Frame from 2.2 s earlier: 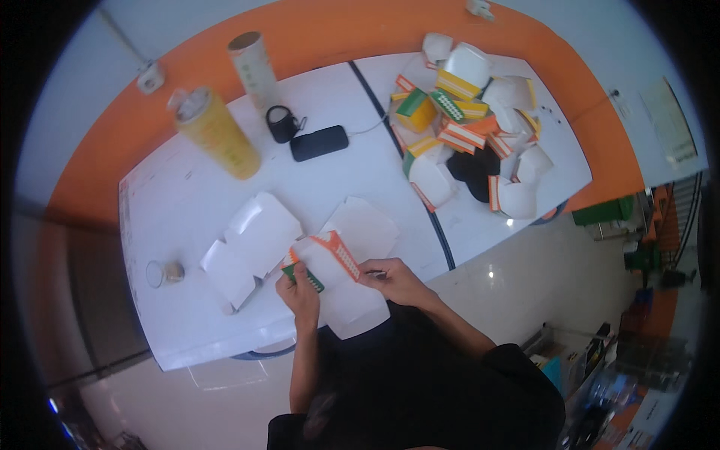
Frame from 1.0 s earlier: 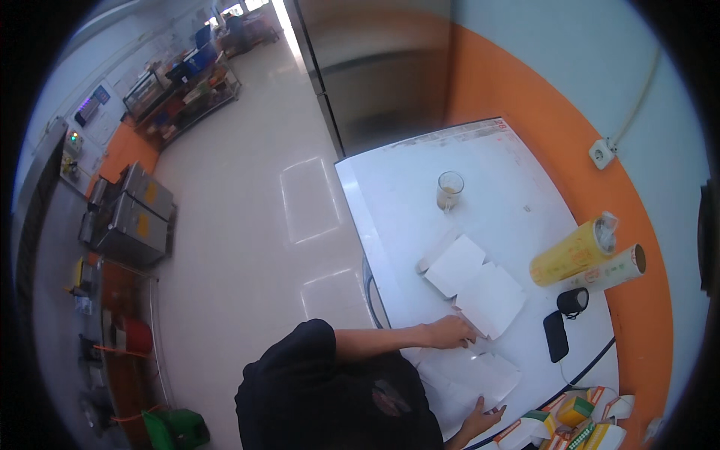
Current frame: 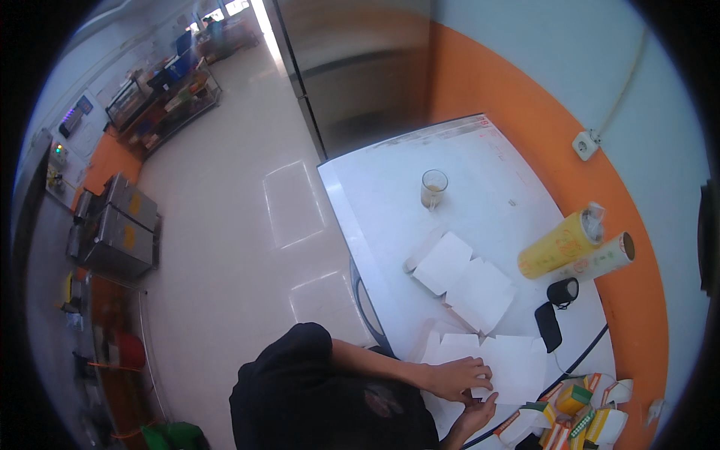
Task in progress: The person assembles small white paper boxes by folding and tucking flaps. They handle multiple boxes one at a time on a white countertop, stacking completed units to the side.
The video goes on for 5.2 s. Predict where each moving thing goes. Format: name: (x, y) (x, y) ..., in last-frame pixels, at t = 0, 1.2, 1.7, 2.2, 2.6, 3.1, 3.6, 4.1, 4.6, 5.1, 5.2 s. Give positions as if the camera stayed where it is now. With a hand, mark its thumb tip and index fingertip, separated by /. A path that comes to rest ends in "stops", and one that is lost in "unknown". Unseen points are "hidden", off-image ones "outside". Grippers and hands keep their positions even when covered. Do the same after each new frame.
white paper box with orange, green and yellow sides: (489, 366) (475, 368) (471, 369) (472, 367) (450, 386) (453, 382) (451, 387) (450, 386) (486, 362) (473, 353) (475, 352)
left hand: (468, 401)/(489, 389) (485, 392)/(497, 389) (489, 391)/(499, 385) (485, 392)/(492, 388) (509, 367)/(508, 365) (497, 378)/(499, 375) (491, 383)/(494, 379) (492, 386)/(498, 381) (474, 398)/(477, 400) (467, 399)/(474, 389) (466, 391)/(473, 384)
right hand: (496, 394)/(491, 385) (493, 392)/(498, 396) (493, 393)/(496, 390) (502, 384)/(526, 381) (496, 388)/(509, 371) (502, 380)/(510, 380) (499, 386)/(501, 385) (504, 389)/(501, 379) (527, 401)/(526, 391) (486, 390)/(484, 387) (483, 390)/(479, 389)

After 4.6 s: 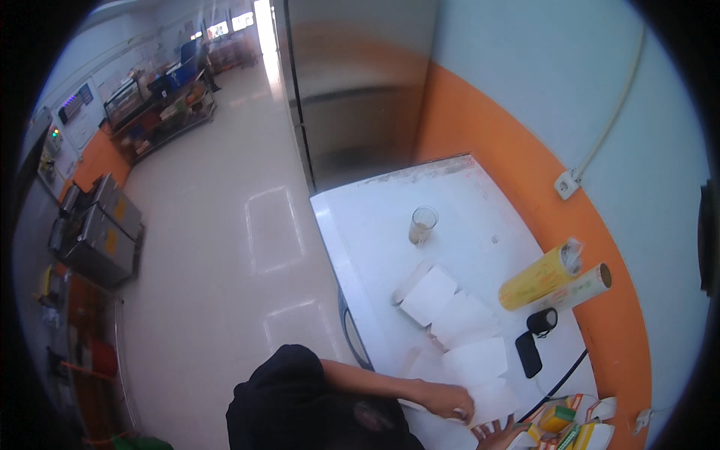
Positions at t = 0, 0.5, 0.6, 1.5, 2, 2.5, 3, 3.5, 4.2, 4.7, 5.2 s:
white paper box with orange, green and yellow sides: (478, 380) (461, 379) (462, 379) (463, 383) (468, 385) (463, 378) (452, 385) (453, 384) (457, 385) (461, 393) (455, 378)
left hand: (460, 421)/(463, 423) (452, 423)/(459, 414) (450, 416)/(457, 410) (448, 423)/(450, 421) (442, 426)/(451, 418) (470, 405)/(469, 397) (455, 410)/(459, 407) (455, 412)/(457, 407) (455, 415)/(461, 410) (481, 414)/(486, 406) (476, 401)/(477, 397)
right hand: (511, 422)/(509, 414) (469, 414)/(468, 412) (467, 415)/(462, 414) (451, 427)/(453, 426) (456, 424)/(461, 420) (455, 416)/(468, 405) (460, 416)/(467, 409) (465, 418)/(464, 419) (456, 419)/(464, 414) (470, 418)/(486, 414) (471, 410)/(482, 404)

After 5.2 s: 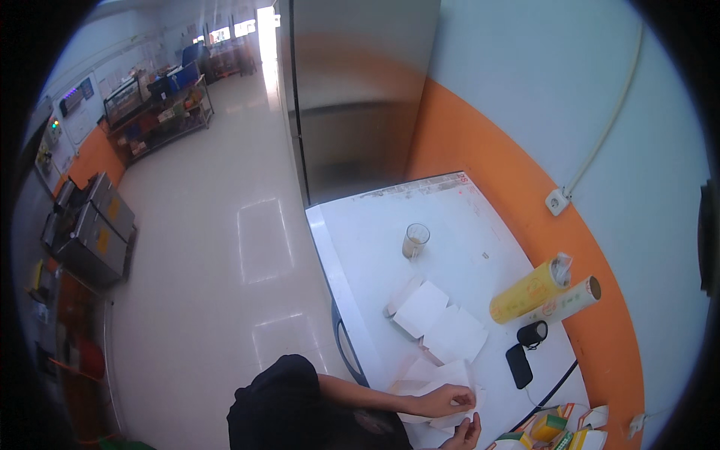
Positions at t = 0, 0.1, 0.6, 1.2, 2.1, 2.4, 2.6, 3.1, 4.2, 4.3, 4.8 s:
white paper box with orange, green and yellow sides: (448, 388) (444, 389) (449, 394) (455, 396) (467, 393) (463, 392) (443, 393) (443, 388) (442, 391) (444, 389) (446, 382)
left hand: (469, 409)/(470, 406) (463, 413)/(463, 411) (460, 420)/(460, 417) (460, 424)/(464, 420) (436, 437)/(441, 432) (439, 427)/(445, 419) (435, 427)/(439, 418) (433, 429)/(445, 422) (435, 428)/(448, 421) (435, 428)/(451, 421) (452, 420)/(461, 412)
right hand: (464, 419)/(475, 413) (466, 419)/(472, 414) (467, 419)/(468, 416) (466, 419)/(467, 417) (462, 424)/(467, 425) (450, 428)/(454, 424) (442, 429)/(450, 424) (441, 427)/(446, 425) (442, 424)/(445, 424) (443, 423)/(447, 425) (448, 422)/(454, 418)

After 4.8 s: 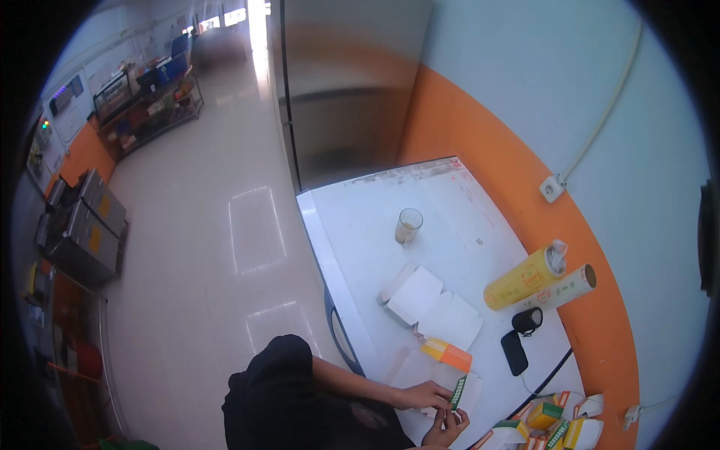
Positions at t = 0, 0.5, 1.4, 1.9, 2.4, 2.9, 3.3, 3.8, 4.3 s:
white paper box with orange, green and yellow sides: (441, 369) (436, 356) (456, 372) (467, 367) (527, 428) outside outside stops
left hand: (448, 408)/(456, 400) (449, 378)/(453, 378) (425, 334)/(430, 328) (426, 325)/(438, 336) (421, 354)/(420, 359) (414, 346)/(414, 350) (423, 357)/(430, 360) (418, 383)/(432, 358) (401, 370)/(417, 355)
right hand: (444, 410)/(450, 405) (435, 397)/(451, 383) (483, 396)/(486, 389) (467, 397)/(470, 391) (506, 448)/(506, 447) outside outside outside outside

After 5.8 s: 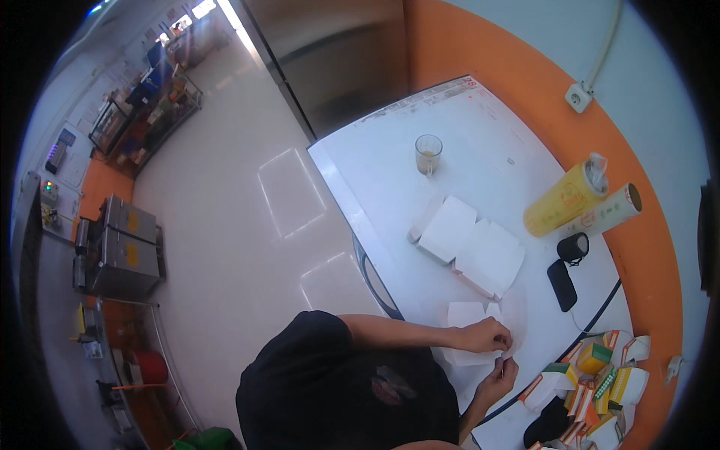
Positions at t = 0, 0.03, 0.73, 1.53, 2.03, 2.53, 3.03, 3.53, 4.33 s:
white paper box with orange, green and yellow sides: (486, 328) (486, 329) (483, 338) (479, 354) (467, 356) (467, 358) (468, 359) (498, 348) (476, 346)
left hand: (500, 350)/(510, 342) (499, 352)/(509, 345) (485, 365)/(495, 355) (505, 346)/(511, 342) (490, 353)/(495, 347) (488, 357)/(494, 354) (489, 356)/(495, 353) (487, 375)/(494, 375) (444, 354)/(454, 355)
right hand: (501, 360)/(506, 355) (501, 360)/(506, 356) (492, 368)/(492, 365) (495, 369)/(508, 362) (497, 364)/(497, 360) (494, 363)/(494, 359) (498, 362)/(497, 358) (511, 389)/(504, 379) (487, 373)/(476, 368)

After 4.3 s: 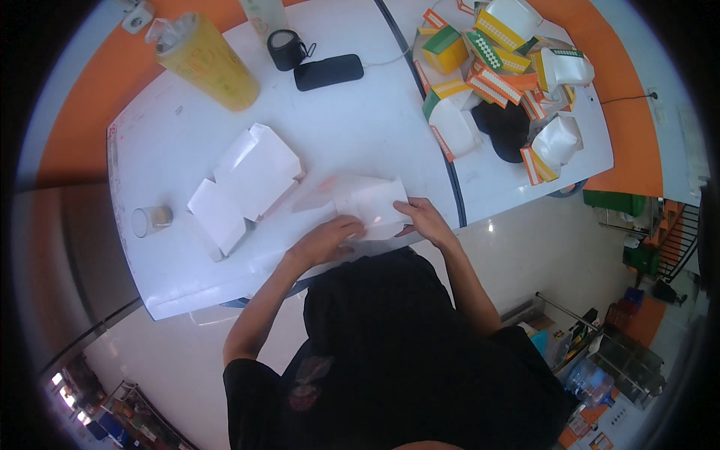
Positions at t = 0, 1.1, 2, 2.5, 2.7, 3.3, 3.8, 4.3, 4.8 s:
white paper box with orange, green and yellow sides: (354, 208) (323, 221) (353, 211) (341, 212) (346, 212) (346, 210) (350, 199) (341, 201) (343, 213)
left hand: (355, 246)/(361, 233) (368, 249)/(370, 237) (382, 236)/(379, 230) (366, 209)/(360, 206) (370, 211)/(365, 205) (376, 218)/(374, 211) (369, 222)/(367, 210) (360, 198)/(357, 192) (365, 207)/(364, 200)
right hand: (394, 201)/(387, 208) (380, 234)/(377, 230) (376, 214)/(380, 207) (379, 201)/(376, 190) (382, 200)/(380, 189) (384, 217)/(383, 209) (386, 202)/(387, 186) (384, 200)/(383, 184) (381, 202)/(382, 194)

